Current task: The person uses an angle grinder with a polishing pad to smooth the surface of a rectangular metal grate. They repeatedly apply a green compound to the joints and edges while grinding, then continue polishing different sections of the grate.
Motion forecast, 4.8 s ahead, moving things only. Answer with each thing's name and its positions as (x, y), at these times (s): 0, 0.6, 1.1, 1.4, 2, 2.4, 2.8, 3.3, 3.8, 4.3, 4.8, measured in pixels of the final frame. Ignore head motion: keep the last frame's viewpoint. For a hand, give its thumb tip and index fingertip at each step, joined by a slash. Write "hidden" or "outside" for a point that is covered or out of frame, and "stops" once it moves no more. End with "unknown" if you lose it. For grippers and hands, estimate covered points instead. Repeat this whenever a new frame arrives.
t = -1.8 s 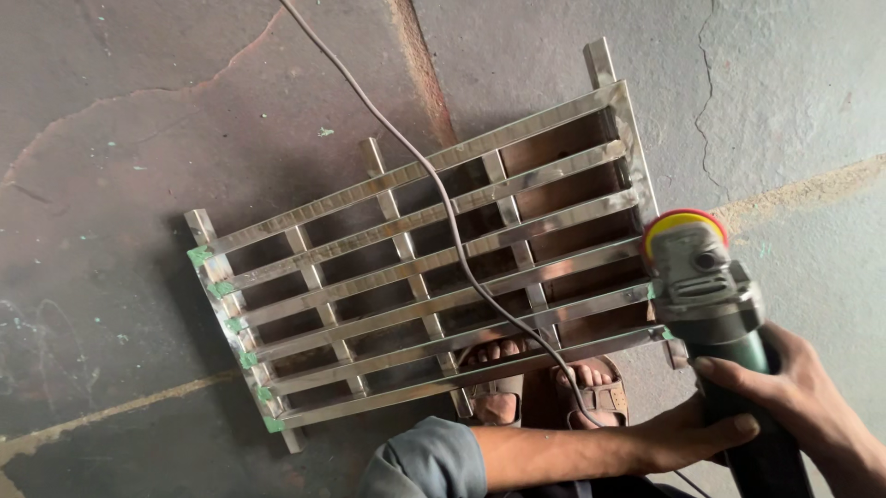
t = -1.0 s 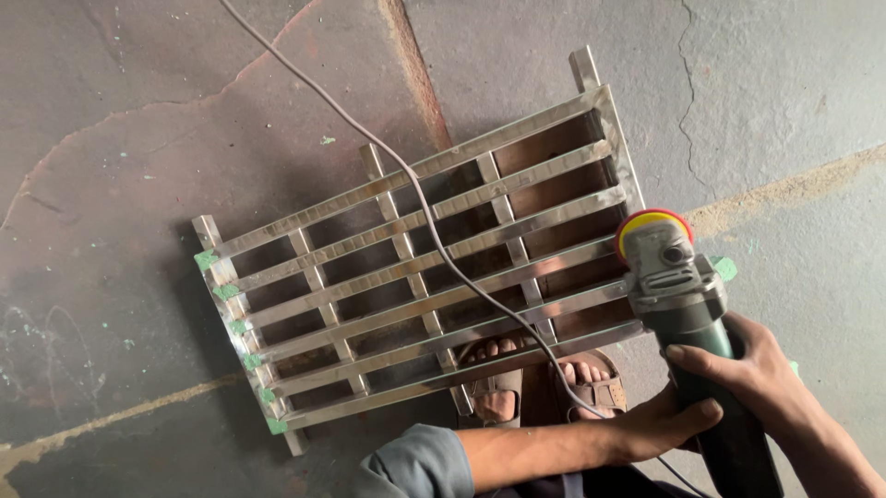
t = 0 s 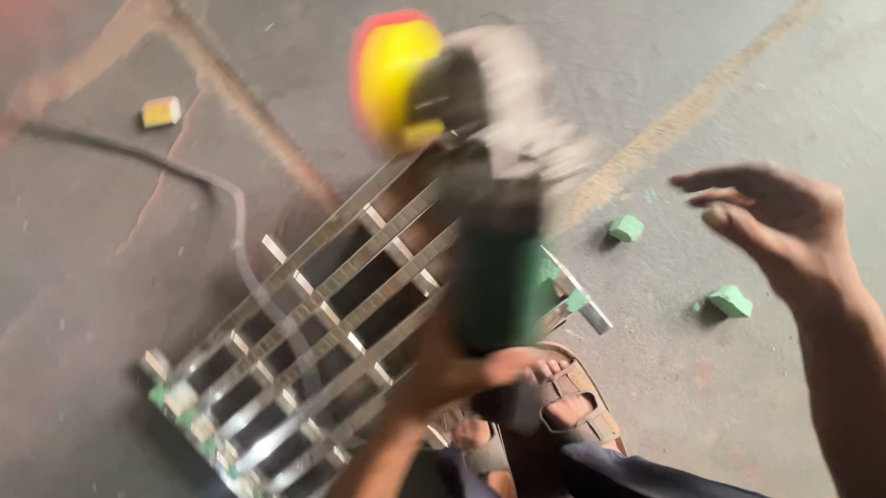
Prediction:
green angle grinder with red and yellow polishing pad: (496, 242) (314, 279) (325, 282) (335, 277) (342, 271) stops
green polishing compound chunk: (626, 228) (627, 228) (629, 191) (597, 206) (526, 234) (519, 235) (523, 235) (526, 234) (532, 240) (525, 227) (519, 222)
left hand: (521, 369)/(515, 305) (349, 330)/(288, 308) (354, 331)/(299, 313) (354, 325)/(301, 311) stops
right hand: (697, 220)/(699, 188) (614, 248)/(632, 217) (645, 197)/(619, 181) (614, 219)/(606, 199) (548, 252)/(532, 233) (539, 242)/(527, 226) (542, 240)/(530, 229) (547, 238)/(532, 229) (560, 243)/(546, 234) (545, 231)/(531, 221) (541, 229)/(528, 221)

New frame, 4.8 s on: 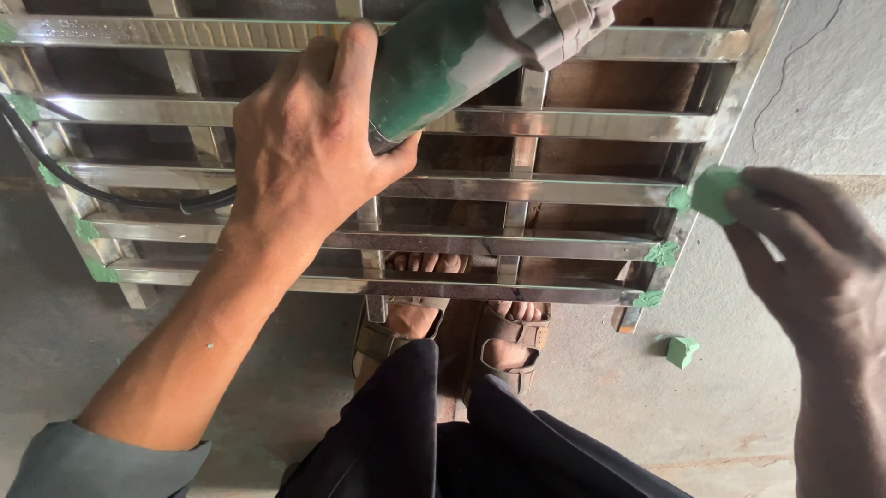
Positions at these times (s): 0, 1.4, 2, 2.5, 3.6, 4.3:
green polishing compound chunk: (718, 194) (716, 218) (764, 163) (739, 129) (724, 145) (728, 133)
left hand: (410, 126)/(364, 46) (410, 129)/(362, 33) (411, 132)/(358, 19) (408, 132)/(363, 17) (408, 132)/(364, 21) (411, 133)/(364, 47)
right hand: (715, 216)/(726, 201) (716, 234)/(727, 229) (750, 198)/(798, 167) (737, 164)/(769, 125) (730, 187)/(751, 148) (729, 172)/(760, 139)

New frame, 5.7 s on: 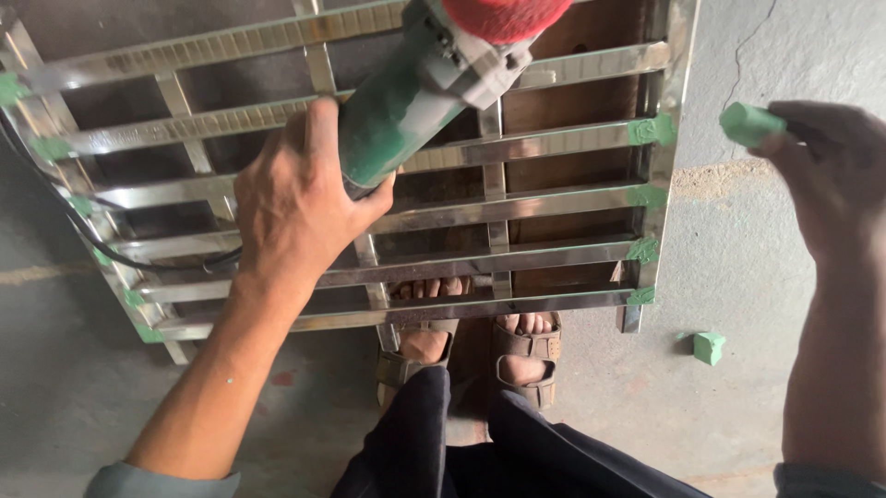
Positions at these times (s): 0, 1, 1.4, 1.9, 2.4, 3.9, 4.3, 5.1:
green angle grinder with red and yellow polishing pad: (415, 100) (365, 96) (532, 175) outside (858, 335) (724, 201) (735, 196) (734, 192)
green polishing compound chunk: (750, 126) (698, 235) stops
left hand: (389, 176)/(338, 111) (373, 199)/(304, 131) (524, 323)/(503, 269) outside/(745, 424) (679, 474)/(719, 368) (695, 328)/(710, 310) (694, 335)/(713, 318) (693, 340)/(710, 316)
right hand: (763, 138)/(772, 114) (753, 216)/(749, 223) (759, 280)/(736, 280) (744, 323)/(718, 307) (791, 323)/(765, 293) (667, 262)/(690, 236) (671, 265)/(688, 237) (669, 255)/(683, 236)

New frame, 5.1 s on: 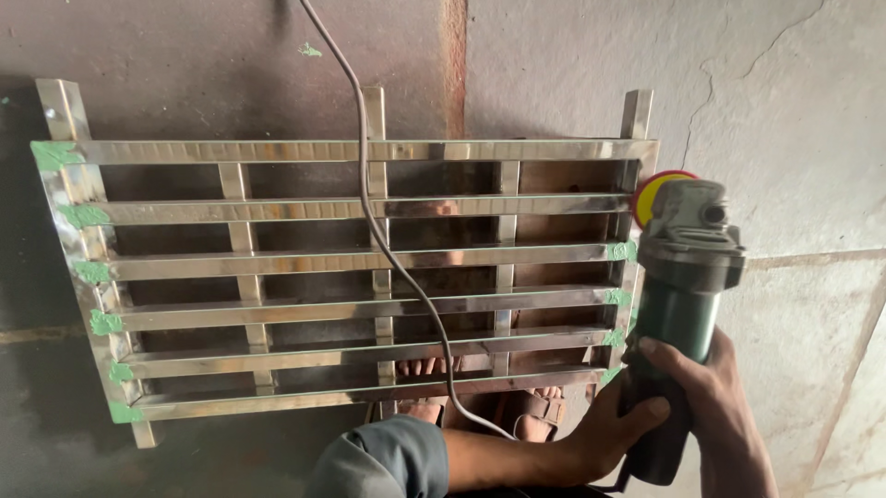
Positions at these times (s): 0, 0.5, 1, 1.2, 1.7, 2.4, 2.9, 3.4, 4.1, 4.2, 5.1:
green angle grinder with red and yellow polishing pad: (681, 302) (672, 316) (673, 309) (675, 309) (583, 327) (642, 287) (544, 268) (539, 280) (545, 275) (545, 279) (552, 286)
left hand: (661, 413)/(663, 392) (655, 410)/(652, 360) (653, 401)/(664, 349) (648, 418)/(651, 379) (661, 378)/(655, 341) (545, 350)/(544, 313) (527, 345)/(508, 311) (516, 356)/(484, 315) (512, 357)/(469, 312) (511, 354)/(467, 308) (528, 376)/(468, 318)
right hand: (649, 348)/(647, 330) (643, 356)/(650, 333) (643, 353)/(644, 323) (643, 354)/(645, 340) (583, 372)/(588, 319) (632, 333)/(624, 311) (577, 332)/(574, 274) (602, 350)/(565, 295) (619, 341)/(577, 285) (621, 341)/(579, 282) (622, 340)/(574, 290)

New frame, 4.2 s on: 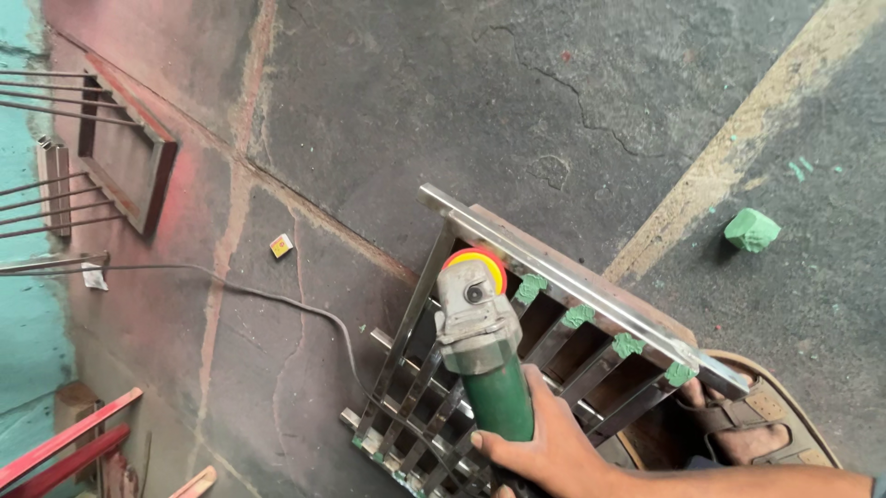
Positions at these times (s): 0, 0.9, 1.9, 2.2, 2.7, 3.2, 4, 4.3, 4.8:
green angle grinder with red and yellow polishing pad: (491, 373) (496, 377) (465, 372) (450, 346) (451, 336) (447, 336) (472, 391) (489, 377) (494, 373)
left hand: (508, 448)/(524, 395) (501, 474)/(514, 412) (474, 467)/(510, 417) (456, 453)/(509, 420) (457, 440)/(506, 409) (463, 442)/(502, 408) (488, 485)/(518, 431) (498, 497)/(531, 432) (507, 485)/(534, 437)
right hand: (480, 439)/(493, 370) (484, 436)/(496, 378) (455, 427)/(485, 369) (440, 399)/(466, 349) (438, 384)/(463, 337) (439, 387)/(464, 340) (468, 443)/(480, 374) (487, 445)/(505, 382) (491, 434)/(502, 378)

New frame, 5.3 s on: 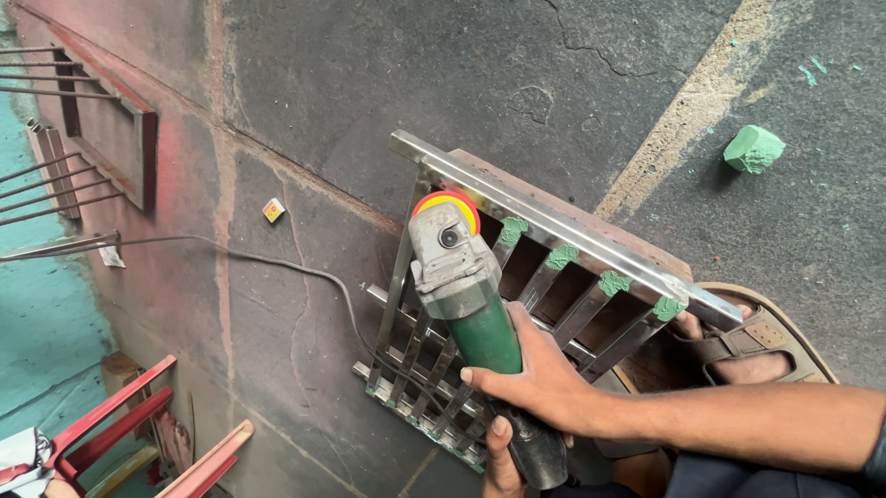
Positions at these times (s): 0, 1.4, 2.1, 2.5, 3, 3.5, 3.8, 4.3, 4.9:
green angle grinder with red and yellow polishing pad: (475, 318) (463, 324) (452, 322) (451, 321) (453, 320) (437, 301) (418, 281) (415, 279) (426, 266)
left hand: (491, 423)/(542, 390) (459, 431)/(531, 428) (443, 433)/(509, 430) (439, 437)/(504, 426) (495, 497)/(474, 429) (437, 405)/(509, 381) (438, 382)/(467, 332) (447, 367)/(451, 311) (465, 357)/(461, 304)
right hand: (469, 377)/(485, 320) (449, 386)/(479, 335) (437, 381)/(469, 338) (436, 381)/(469, 339) (438, 378)/(468, 336) (427, 358)/(458, 310) (414, 339)/(446, 290) (407, 329)/(436, 287) (416, 314)/(448, 274)

